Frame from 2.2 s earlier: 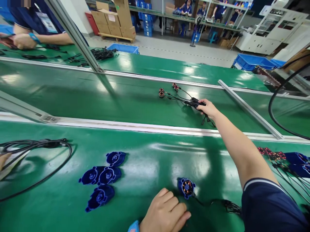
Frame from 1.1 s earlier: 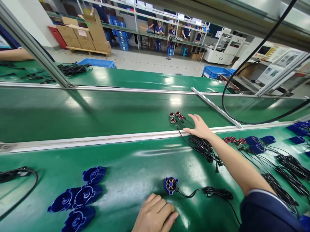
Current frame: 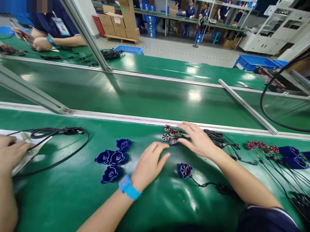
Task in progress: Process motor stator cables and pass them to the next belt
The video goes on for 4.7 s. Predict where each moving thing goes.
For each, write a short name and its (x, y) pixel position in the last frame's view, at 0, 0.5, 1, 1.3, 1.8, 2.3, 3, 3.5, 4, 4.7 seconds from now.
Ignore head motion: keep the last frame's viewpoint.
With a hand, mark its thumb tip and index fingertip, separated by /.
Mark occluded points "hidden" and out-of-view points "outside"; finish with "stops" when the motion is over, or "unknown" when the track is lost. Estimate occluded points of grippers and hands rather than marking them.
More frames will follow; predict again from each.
copper-wound stator with black cable: (173, 140) (173, 141) (174, 145) (173, 147) (167, 156) (163, 157) (161, 152) stops
blue housing with stator and cable: (185, 170) (185, 170) (185, 170) (185, 170) (185, 170) (185, 170) (183, 173) (182, 186) (183, 187) (186, 226)
left hand: (169, 154)/(170, 148) (163, 139)/(166, 137) (170, 152)/(169, 145) (172, 151)/(173, 149) (167, 160)/(170, 153) (162, 163)/(163, 159) (185, 183)/(188, 165) (186, 195)/(183, 179) (188, 199)/(185, 184) outside/(181, 221)
right hand: (178, 142)/(177, 128) (217, 148)/(216, 145) (220, 154)/(218, 150) (222, 154)/(220, 150) (223, 155)/(221, 149) (219, 155)/(220, 152) (211, 190)/(208, 178) (182, 208)/(184, 181) (216, 197)/(214, 180) (216, 219)/(211, 209)

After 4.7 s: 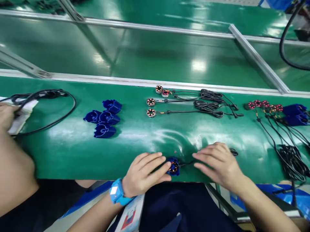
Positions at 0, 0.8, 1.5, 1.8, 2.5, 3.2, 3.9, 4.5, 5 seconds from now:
blue plastic housing: (105, 131) (105, 131) (120, 135) (166, 137) (167, 138) (171, 140) (168, 140) (167, 142) (168, 138)
red stator with black cable: (249, 106) (249, 106) (245, 105) (190, 117) (166, 137) (170, 139) (167, 140) (165, 143) (166, 139)
left hand: (165, 171)/(166, 162) (178, 174)/(184, 172) (120, 140)/(118, 139) (170, 144)/(164, 130) (171, 147)/(169, 123) (173, 152)/(168, 144) (173, 150)/(167, 135) (174, 150)/(172, 141) (177, 145)/(163, 137)
right hand: (199, 161)/(196, 154) (213, 137)/(210, 132) (244, 110)/(245, 105) (198, 124)/(195, 121) (178, 142)/(171, 140) (178, 144)/(173, 134) (168, 153)/(168, 138) (181, 136)/(177, 130) (173, 143)/(168, 139)

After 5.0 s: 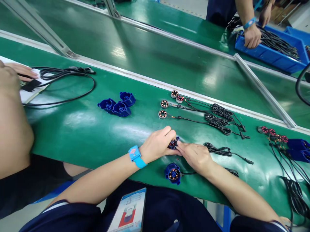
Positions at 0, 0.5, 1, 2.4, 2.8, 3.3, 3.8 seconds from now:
blue housing with stator and cable: (173, 173) (173, 173) (173, 173) (173, 173) (173, 173) (173, 173) (166, 158)
left hand: (183, 152)/(171, 141) (177, 147)/(171, 142) (175, 148)/(172, 138) (174, 147)/(175, 138) (174, 149)/(169, 134) (168, 146)/(166, 118) (160, 138)/(159, 131)
right hand: (180, 149)/(177, 144) (181, 151)/(177, 145) (181, 148)/(175, 142) (178, 148)/(178, 142) (177, 147)/(174, 136) (176, 173)/(172, 139) (165, 172)/(161, 152)

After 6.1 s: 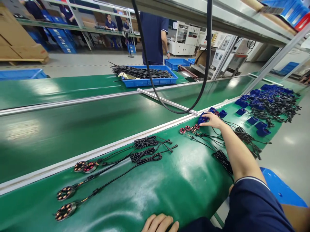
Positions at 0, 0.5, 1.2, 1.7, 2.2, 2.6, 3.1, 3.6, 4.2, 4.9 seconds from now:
copper-wound stator with black cable: (66, 211) (66, 211) (66, 211) (68, 208) (69, 223) (94, 231) outside stops
copper-wound stator with black cable: (66, 193) (66, 193) (66, 193) (66, 192) (68, 206) (96, 213) (92, 217) stops
red stator with black cable: (90, 167) (90, 167) (90, 167) (90, 167) (90, 167) (90, 167) (92, 164) (96, 170) (93, 194) (99, 187)
copper-wound stator with black cable: (80, 166) (80, 166) (80, 166) (80, 166) (80, 166) (80, 166) (85, 168) (89, 170) (73, 185) (84, 180)
right hand: (199, 124)/(201, 116) (226, 136)/(228, 136) (155, 165)/(148, 143) (149, 168)/(152, 156) (157, 181)/(163, 169) (181, 186)/(184, 175) (149, 146)/(146, 134) (155, 159)/(155, 153) (157, 148)/(159, 143) (161, 150)/(158, 145)

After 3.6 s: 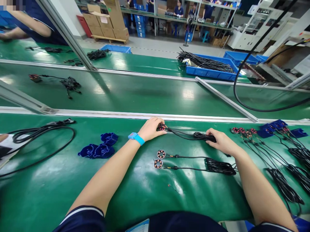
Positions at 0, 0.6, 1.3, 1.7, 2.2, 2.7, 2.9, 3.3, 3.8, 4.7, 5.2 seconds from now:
red stator with black cable: (163, 128) (160, 142) (164, 140) (156, 142) (155, 143) (157, 142) (157, 142) (158, 146) (161, 147) (164, 149) (164, 149)
copper-wound stator with black cable: (159, 126) (152, 130) (154, 131) (154, 130) (155, 131) (155, 132) (160, 135) (164, 141) (164, 141) (170, 143) (170, 143)
left hand: (166, 133)/(164, 126) (156, 135)/(158, 128) (166, 143)/(166, 135) (158, 149)/(159, 145) (158, 147)/(154, 145) (158, 140)/(153, 136) (158, 141)/(157, 138) (164, 152)/(162, 149) (169, 170)/(166, 146) (165, 209)/(172, 179) (157, 188)/(157, 178)
right hand: (207, 141)/(207, 137) (215, 133)/(215, 130) (213, 137)/(210, 132) (220, 136)/(217, 130) (217, 149)/(220, 159) (209, 141)/(210, 139) (213, 142)/(212, 144) (222, 163)/(219, 154) (217, 168)/(213, 152) (185, 141)/(183, 133) (126, 98)/(129, 89)

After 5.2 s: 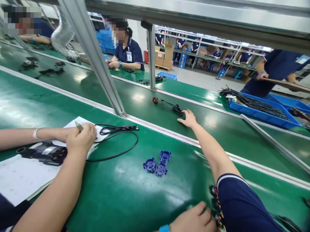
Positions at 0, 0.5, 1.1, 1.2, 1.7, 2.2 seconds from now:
red stators with bundled black cables: (155, 101) (160, 102) (215, 135) (236, 145) (250, 151) (252, 180)
right hand: (178, 120)/(182, 112) (187, 116)/(187, 112) (241, 155)/(242, 151) (262, 172)/(263, 167) (295, 196)/(296, 192) (309, 229)/(301, 219)

